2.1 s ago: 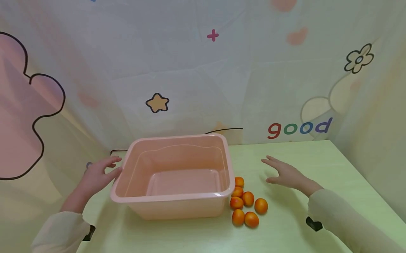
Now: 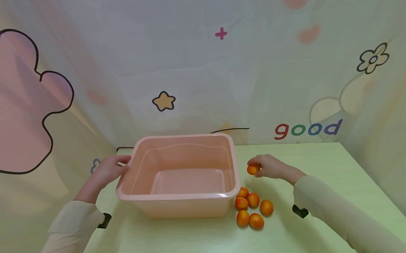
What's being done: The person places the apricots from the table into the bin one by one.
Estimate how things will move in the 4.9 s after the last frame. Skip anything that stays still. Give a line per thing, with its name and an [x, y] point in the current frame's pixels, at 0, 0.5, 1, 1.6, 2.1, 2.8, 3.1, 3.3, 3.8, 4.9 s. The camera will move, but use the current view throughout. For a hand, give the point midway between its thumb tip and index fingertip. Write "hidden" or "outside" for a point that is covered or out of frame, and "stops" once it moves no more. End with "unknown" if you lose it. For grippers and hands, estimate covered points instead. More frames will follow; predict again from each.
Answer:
orange apricot: [253, 169] [252, 154] [244, 141] [223, 139] [206, 142] [186, 153] [185, 158] [184, 163] [188, 179] [192, 187]
right hand: [250, 168] [249, 155] [241, 143] [222, 140] [206, 143] [191, 155] [188, 160] [189, 163] [188, 169] [213, 147]

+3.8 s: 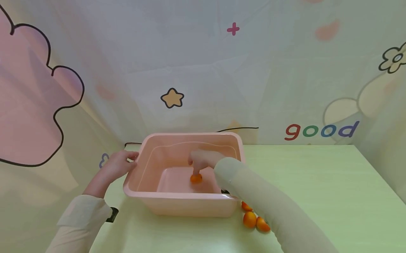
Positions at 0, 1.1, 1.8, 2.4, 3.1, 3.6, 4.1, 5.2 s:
orange apricot: [196, 179] [199, 186] stops
orange apricot: [251, 194] [251, 194] [251, 194] [250, 193] [251, 188] [256, 176] [258, 153] [227, 132]
right hand: [195, 168] [222, 146] [248, 167] [246, 187] [246, 187] [252, 173] [255, 152] [226, 133]

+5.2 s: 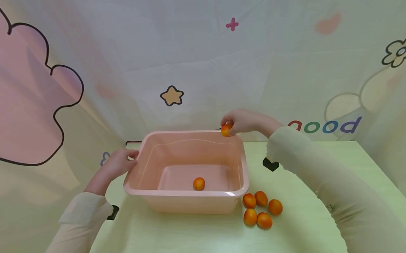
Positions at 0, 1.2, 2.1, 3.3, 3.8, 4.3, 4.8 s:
orange apricot: [226, 130] [195, 155] [195, 165] [199, 168] stops
right hand: [226, 131] [198, 155] [198, 164] [196, 155] [220, 135] [242, 145] [251, 167]

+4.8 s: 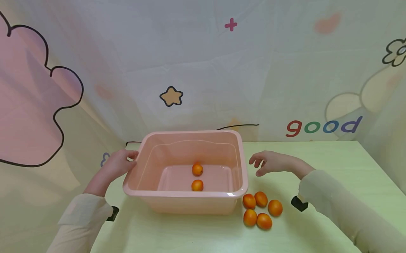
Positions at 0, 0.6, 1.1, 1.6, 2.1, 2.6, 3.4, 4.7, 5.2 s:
orange apricot: [261, 199] [261, 199] [261, 200] [262, 187] [261, 166] [254, 147] [227, 136] [201, 158] [203, 165]
right hand: [251, 167] [253, 187] [254, 194] [258, 185] [257, 165] [250, 148] [226, 138] [203, 158] [201, 161]

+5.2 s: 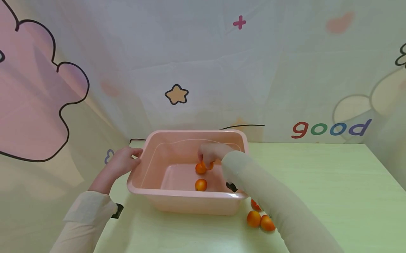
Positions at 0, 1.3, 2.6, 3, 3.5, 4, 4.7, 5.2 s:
orange apricot: [208, 165] [206, 178] stops
orange apricot: [280, 210] [280, 210] [280, 210] [280, 210] [281, 212] [279, 201] [270, 162] [246, 144]
right hand: [207, 161] [203, 157] [261, 179] [270, 199] [276, 208] [273, 198] [264, 160] [243, 144]

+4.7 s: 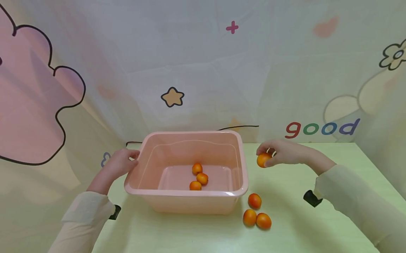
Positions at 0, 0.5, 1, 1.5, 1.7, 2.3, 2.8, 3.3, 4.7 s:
orange apricot: [263, 160] [241, 143] [220, 145] [198, 152] [192, 154] [186, 165] [189, 174] [186, 177] [186, 177]
right hand: [259, 159] [238, 144] [219, 146] [198, 151] [193, 154] [189, 163] [190, 170] [187, 167] [245, 143]

